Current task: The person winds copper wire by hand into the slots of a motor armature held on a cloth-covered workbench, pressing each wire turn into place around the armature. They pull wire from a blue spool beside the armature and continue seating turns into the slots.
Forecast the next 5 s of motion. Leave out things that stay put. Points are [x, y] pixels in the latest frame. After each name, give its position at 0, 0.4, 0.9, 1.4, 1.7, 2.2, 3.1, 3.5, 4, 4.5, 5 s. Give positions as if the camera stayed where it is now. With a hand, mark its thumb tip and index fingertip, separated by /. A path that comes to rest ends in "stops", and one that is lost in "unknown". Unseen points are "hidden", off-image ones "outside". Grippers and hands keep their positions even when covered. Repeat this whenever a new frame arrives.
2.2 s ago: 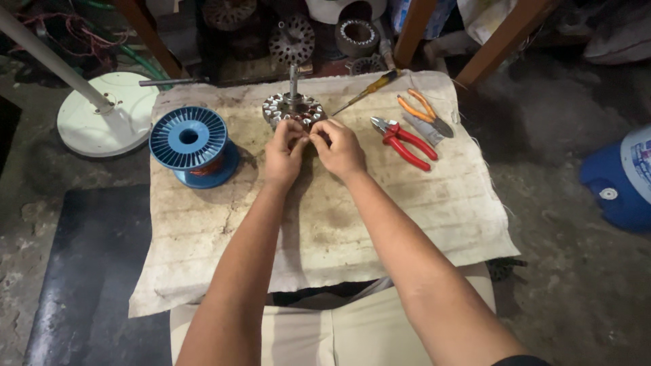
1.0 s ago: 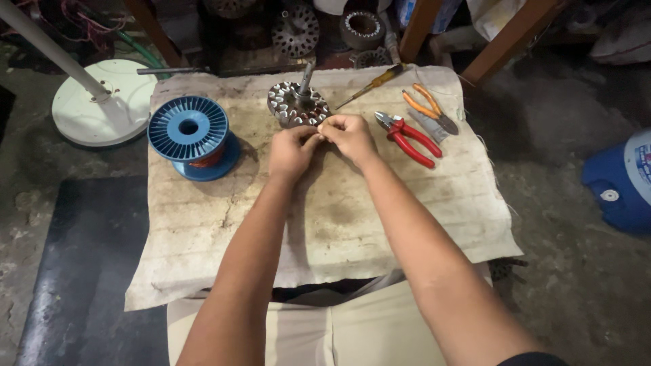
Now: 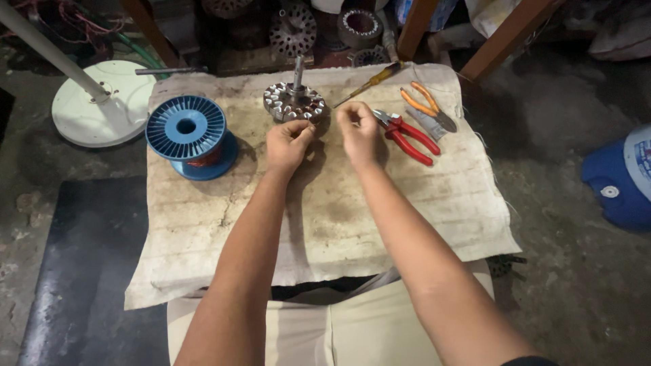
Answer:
thin copper wire: [325, 120] [313, 125] [325, 127] [318, 127] stops
right hand: [341, 114]/[341, 112] [320, 129]/[315, 121] [335, 122]/[337, 122] [324, 130]/[323, 126] [321, 129]/[323, 126] [318, 130]/[317, 122] [319, 127]/[319, 129] stops

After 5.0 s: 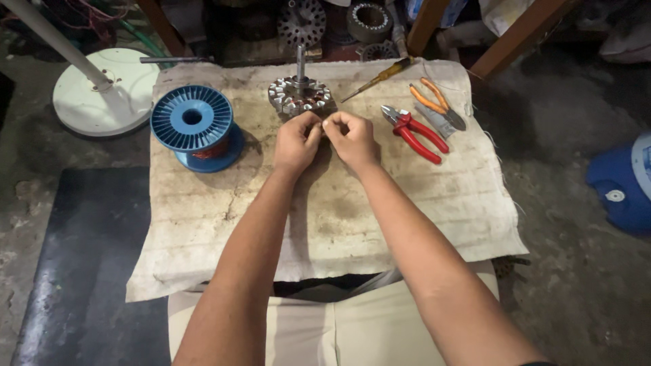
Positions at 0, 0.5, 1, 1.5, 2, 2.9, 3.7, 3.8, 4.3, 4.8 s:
thin copper wire: [321, 123] [323, 124] [321, 121] [322, 126] [324, 126] [344, 109] [334, 108] stops
left hand: [320, 125]/[318, 123] [318, 125]/[317, 123] [318, 124]/[318, 124] [320, 126]/[318, 125] [320, 127]/[319, 124] [295, 125]/[293, 107] [305, 134]/[303, 123] [308, 136]/[303, 124] [307, 127]/[298, 102] [294, 134]/[290, 114]
right hand: [324, 121]/[326, 125] [327, 126]/[330, 129] [328, 124]/[329, 120] [327, 128]/[330, 130] [328, 124]/[331, 127] [352, 107]/[359, 101] [339, 108]/[342, 113] [341, 105]/[344, 108] [349, 105]/[352, 113] [340, 105]/[344, 110]

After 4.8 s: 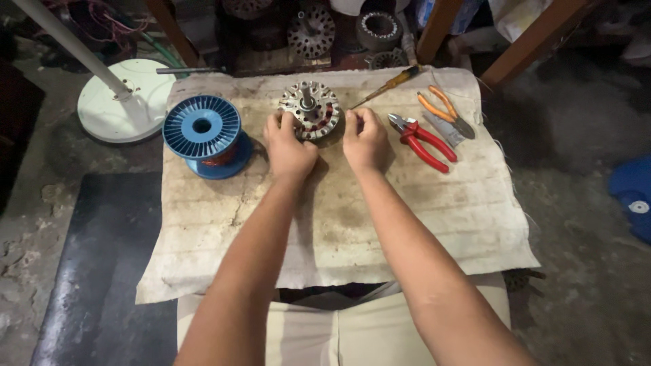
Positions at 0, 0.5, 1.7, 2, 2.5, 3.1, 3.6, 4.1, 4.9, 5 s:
blue wire spool: [205, 135] [205, 135] [205, 135] [205, 135] [205, 135] [205, 135] [205, 135] [205, 135] [220, 147] [219, 146]
thin copper wire: [345, 113] [343, 114] [338, 125] [330, 127] [326, 121] [339, 113] [346, 116] [347, 115] [338, 119] [338, 117]
left hand: [304, 141]/[299, 122] [312, 138]/[306, 113] [313, 147]/[325, 110] [317, 138]/[319, 108] [316, 142]/[323, 117] [325, 146]/[334, 119] [321, 144]/[331, 114] [316, 172]/[309, 156] [288, 146]/[294, 141] [294, 160]/[299, 145]
right hand: [349, 112]/[353, 118] [347, 115]/[349, 113] [339, 126]/[342, 123] [333, 126]/[334, 125] [330, 123]/[327, 120] [338, 114]/[344, 107] [350, 112]/[356, 108] [346, 112]/[351, 107] [340, 116]/[343, 113] [341, 115]/[344, 111]

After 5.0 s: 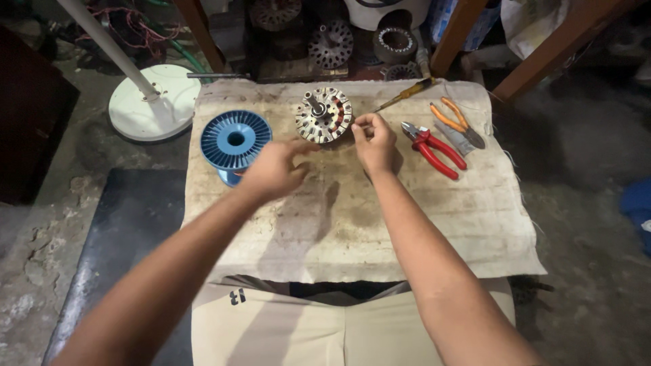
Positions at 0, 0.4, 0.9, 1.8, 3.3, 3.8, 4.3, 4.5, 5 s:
blue wire spool: [238, 147] [248, 152] [239, 141] [231, 136] stops
thin copper wire: [352, 125] [358, 119] [273, 155] [303, 192] [385, 89] [356, 124] [358, 135] [355, 137] [345, 146]
left hand: [308, 164]/[313, 150] [279, 148]/[276, 120] [244, 99]/[223, 101] [259, 97]/[237, 96] [338, 146]/[338, 123] [340, 151]/[346, 123] [336, 158]/[342, 126] stops
right hand: [354, 123]/[358, 119] [363, 124]/[361, 120] [298, 169]/[278, 157] [327, 191]/[307, 195] [391, 122]/[389, 90] [360, 128]/[365, 126] [360, 137]/[364, 132] [360, 143]/[361, 136] [347, 149]/[349, 147]

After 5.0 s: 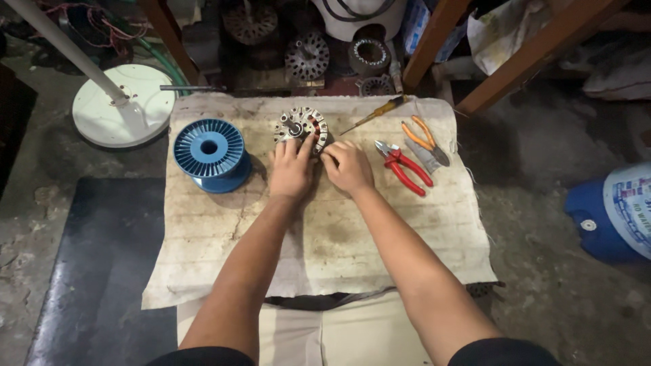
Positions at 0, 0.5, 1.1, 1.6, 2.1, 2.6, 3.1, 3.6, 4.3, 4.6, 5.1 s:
thin copper wire: [321, 153] [322, 142] [333, 131] [328, 131] [330, 131] [332, 130] [329, 137] [329, 143] [331, 132] stops
left hand: [315, 161]/[314, 135] [315, 160]/[316, 134] [312, 156]/[318, 137] [312, 156]/[323, 128] [314, 157]/[318, 129] [314, 158]/[318, 127] [316, 157]/[312, 125] [314, 157]/[313, 131] [312, 157]/[323, 134] [312, 154]/[326, 128] [321, 153]/[315, 127]
right hand: [324, 156]/[326, 154] [326, 145]/[324, 142] [334, 135]/[336, 126] [335, 138]/[330, 131] [338, 140]/[332, 131] [340, 135]/[336, 127] [339, 144]/[330, 139] [342, 144]/[332, 143] [334, 134]/[336, 129] [336, 134]/[333, 130] [342, 136]/[333, 126]

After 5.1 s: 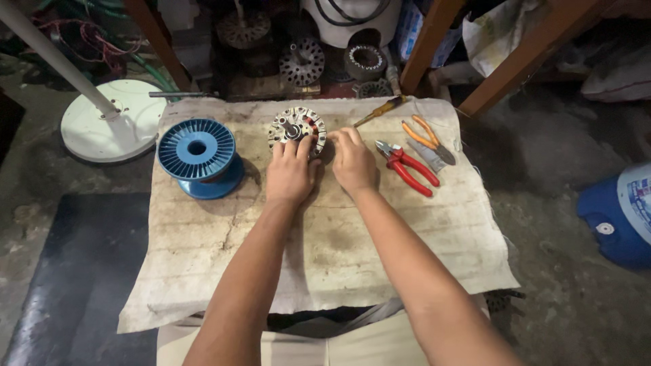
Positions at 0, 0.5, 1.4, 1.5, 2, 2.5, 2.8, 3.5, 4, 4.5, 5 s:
thin copper wire: [328, 136] [331, 134] [329, 139] [329, 140] [326, 145] [324, 150] [326, 148] [323, 147] [322, 147] [315, 140] [316, 126]
right hand: [340, 144]/[331, 134] [341, 148]/[333, 135] [341, 147]/[330, 138] [341, 150]/[329, 140] [337, 144]/[330, 143] [327, 149]/[329, 147] [329, 150]/[331, 147] [329, 148]/[325, 145] [330, 149]/[324, 146] [321, 141]/[318, 142] [320, 127]/[323, 123]

